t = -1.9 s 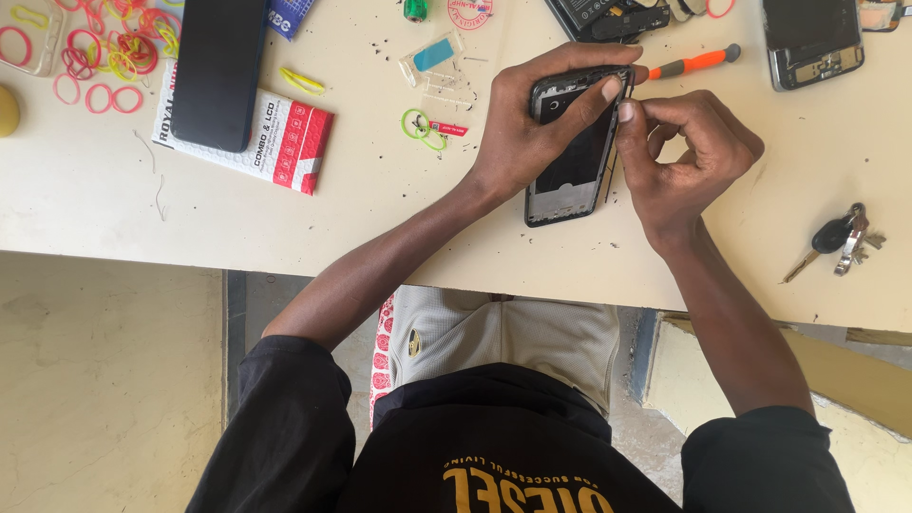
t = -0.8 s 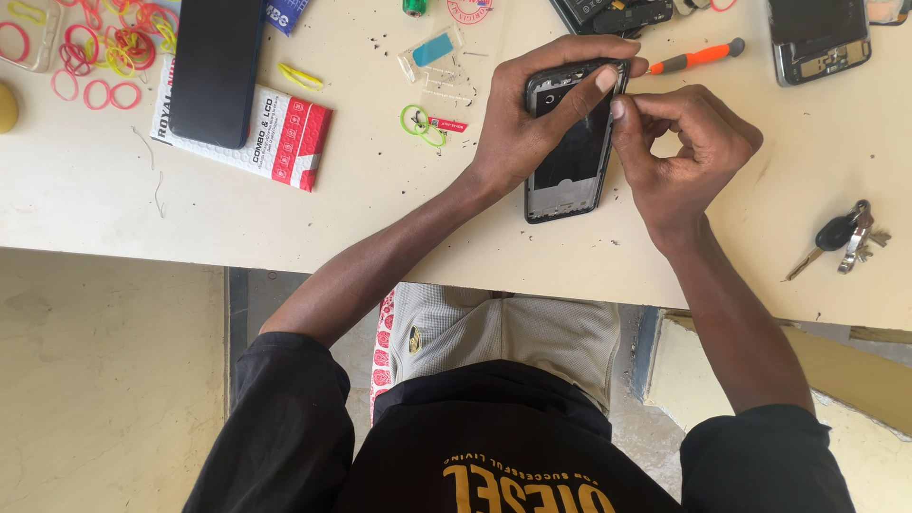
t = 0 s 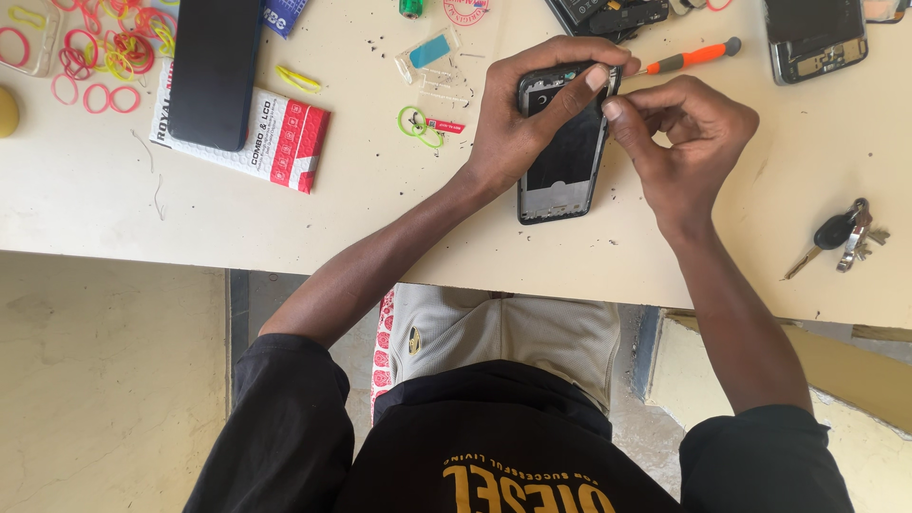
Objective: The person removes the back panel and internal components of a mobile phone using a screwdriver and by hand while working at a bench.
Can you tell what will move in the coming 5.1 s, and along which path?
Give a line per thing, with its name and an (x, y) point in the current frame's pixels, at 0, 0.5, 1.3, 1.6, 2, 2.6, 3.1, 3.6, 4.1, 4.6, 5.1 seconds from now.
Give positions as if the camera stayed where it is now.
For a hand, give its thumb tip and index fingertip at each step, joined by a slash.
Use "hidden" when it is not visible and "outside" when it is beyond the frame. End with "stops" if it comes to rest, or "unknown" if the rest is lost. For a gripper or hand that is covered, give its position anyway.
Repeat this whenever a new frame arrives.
black phone frame with grey inner plate: (563, 144) (567, 153) (567, 160) (567, 163) (564, 167) (568, 165) (566, 171) (564, 173) (565, 170) (559, 144) (553, 132)
left hand: (603, 80)/(621, 55) (609, 86)/(624, 69) (614, 95)/(621, 86) (615, 104)/(619, 97) (619, 110)/(617, 93) (619, 113)/(618, 95) (606, 95)/(602, 98) (589, 62)/(605, 93) (607, 101)/(599, 99) (595, 61)/(586, 56) (574, 37)/(573, 37)
right hand: (619, 104)/(626, 114) (639, 90)/(639, 84) (649, 95)/(645, 97) (648, 94)/(644, 101) (635, 100)/(642, 99) (637, 101)/(647, 99) (638, 105)/(645, 100) (635, 106)/(645, 101) (636, 104)/(645, 94) (605, 112)/(608, 95) (596, 120)/(597, 100)

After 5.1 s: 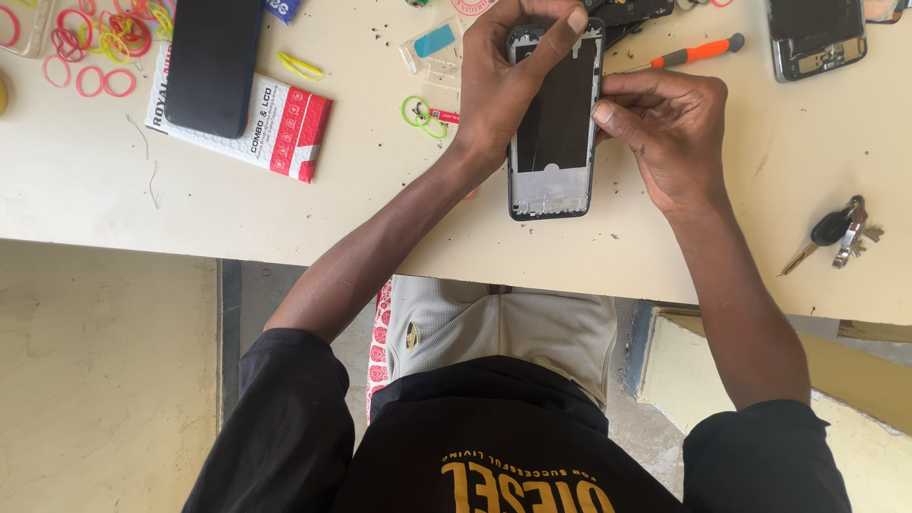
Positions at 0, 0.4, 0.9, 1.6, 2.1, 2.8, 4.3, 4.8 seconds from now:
black phone frame with grey inner plate: (554, 121) (560, 121) (541, 111) (535, 91) (535, 89) (535, 87) (575, 139) (576, 141)
left hand: (578, 22)/(576, 23) (537, 20)/(618, 12) (531, 8)/(574, 62) outside/(572, 27) outside/(577, 36) (512, 0)/(587, 31) (566, 32)/(633, 51) (583, 46)/(631, 54)
right hand: (598, 109)/(599, 88) (608, 105)/(605, 80) (584, 131)/(584, 99) (593, 129)/(589, 105) (592, 127)/(586, 103) (607, 116)/(591, 102) (638, 69)/(644, 65) (637, 70)/(643, 70)

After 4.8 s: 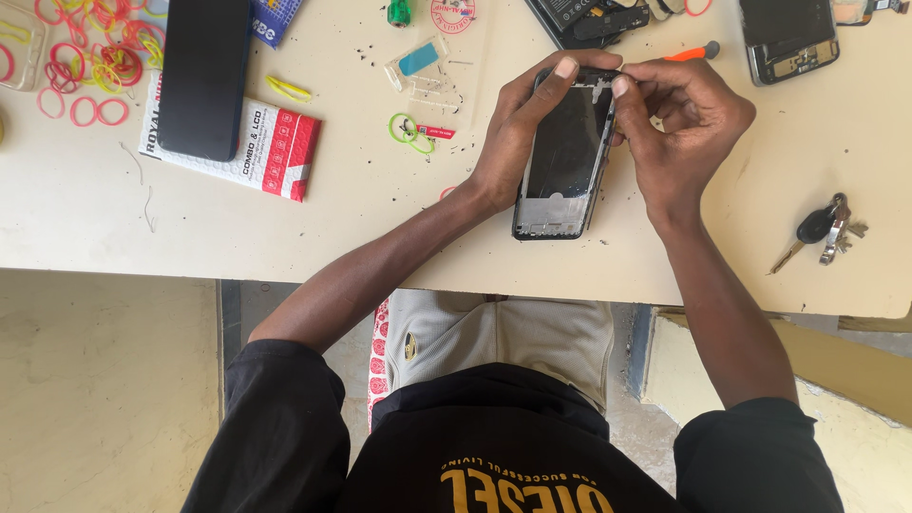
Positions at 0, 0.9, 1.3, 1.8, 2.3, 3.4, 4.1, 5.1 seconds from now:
black phone frame with grey inner plate: (564, 152) (564, 156) (564, 154) (564, 156) (562, 159) (566, 166) (561, 168) (534, 143)
left hand: (567, 63)/(615, 68) (595, 92)/(611, 68) (595, 92)/(612, 68) (596, 94)/(612, 70) (591, 83)/(607, 78) (554, 56)/(616, 68) (550, 57)/(606, 74) (456, 28)/(553, 39)
right hand: (621, 82)/(628, 82) (619, 83)/(626, 78) (619, 82)/(626, 77) (616, 83)/(625, 80) (613, 87)/(621, 82) (624, 79)/(618, 84) (623, 85)/(617, 83) (605, 47)/(647, 8)

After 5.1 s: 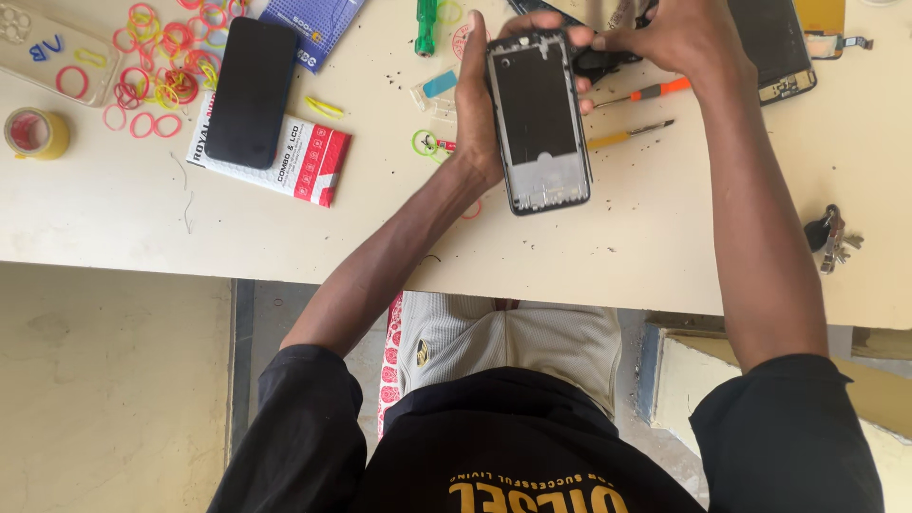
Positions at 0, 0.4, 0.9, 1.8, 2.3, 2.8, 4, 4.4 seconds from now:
black phone frame with grey inner plate: (539, 121) (519, 101) (526, 111) (546, 116) (519, 98) (518, 98) (523, 95) (527, 97)
phone display panel with silver back: (616, 11) (646, 7) (646, 14) (647, 29) (665, 40) (610, 69) (595, 78) (601, 80)
left hand: (469, 18)/(554, 26) (465, 7)/(525, 12) (532, 37)/(528, 17) (558, 71)/(548, 14) (444, 15)/(524, 15) (447, 24)/(527, 27) (492, 81)/(503, 28) (498, 86)/(507, 30)
right hand: (601, 50)/(639, 15) (646, 32)/outside unknown

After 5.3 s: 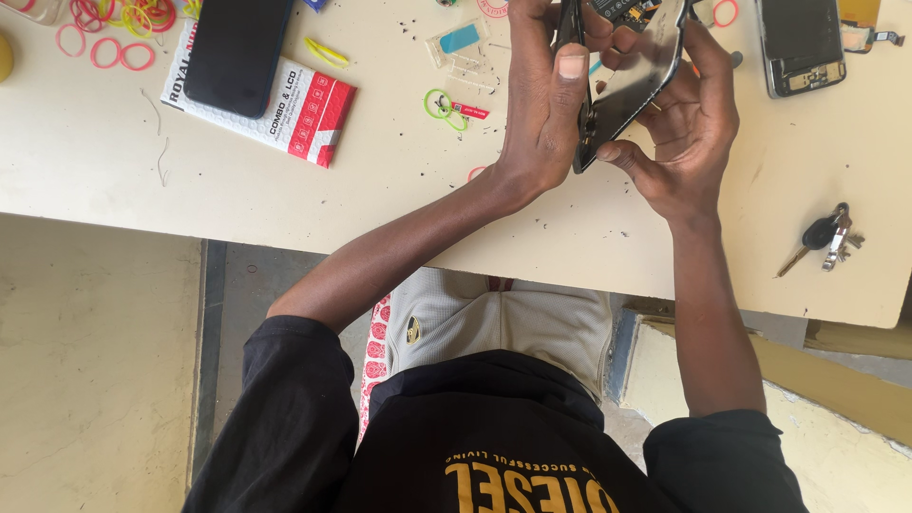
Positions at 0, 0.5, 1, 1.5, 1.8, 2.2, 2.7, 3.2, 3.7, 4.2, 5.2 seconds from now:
black phone frame with grey inner plate: (581, 93) (581, 81) (580, 84) (571, 83) (564, 81) (565, 81) (579, 86) (580, 82) (573, 88) (548, 72) (537, 77)
phone display panel with silver back: (637, 71) (609, 74) (596, 79) (578, 83) (571, 81) (574, 81) (579, 86) (580, 82) (573, 88) (548, 72) (548, 74)
left hand: (568, 62)/(574, 14) (584, 61)/(578, 4) (584, 50)/(574, 8) (554, 50)/outside (531, 75)/(551, 4) (564, 65)/outside (582, 22)/outside (576, 4)/outside outside/(612, 10) outside outside/(542, 12)
right hand: (595, 150)/(682, 19) (571, 153)/(651, 33) (562, 151)/(631, 43) (556, 145)/(608, 51) (548, 143)/(588, 49) (552, 142)/(589, 46) (628, 94)/(676, 61) (611, 142)/(637, 93) (624, 153)/(630, 89) (601, 130)/(623, 77) (581, 146)/(595, 70)

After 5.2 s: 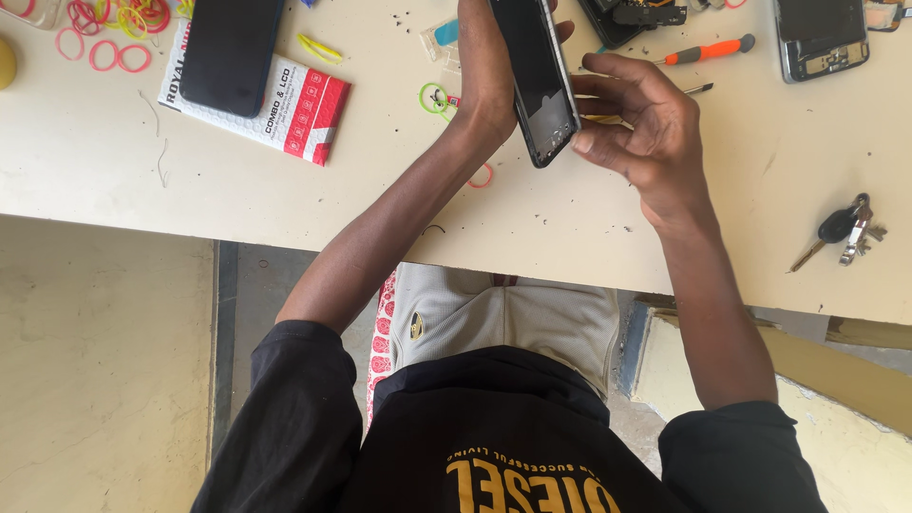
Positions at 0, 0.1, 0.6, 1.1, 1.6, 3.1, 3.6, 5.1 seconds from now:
black phone frame with grey inner plate: (533, 71) (530, 72) (539, 76) (544, 82) (550, 87) (563, 93) (557, 93) (562, 86)
phone display panel with silver back: (542, 68) (563, 58) (683, 64) (660, 65) (648, 72) (663, 74) (659, 75) (607, 79)
left hand: outside/(537, 4) outside/(536, 4) outside/(551, 12) outside/(557, 12) outside/(578, 6) (596, 22)/(594, 11) outside/(584, 5) (533, 5)/(534, 34)
right hand: (576, 143)/(590, 64) (585, 139)/(593, 61) (627, 136)/(659, 39) (594, 129)/(646, 52) (611, 136)/(617, 75) (624, 138)/(617, 88) (615, 141)/(622, 69) (596, 114)/(620, 22)

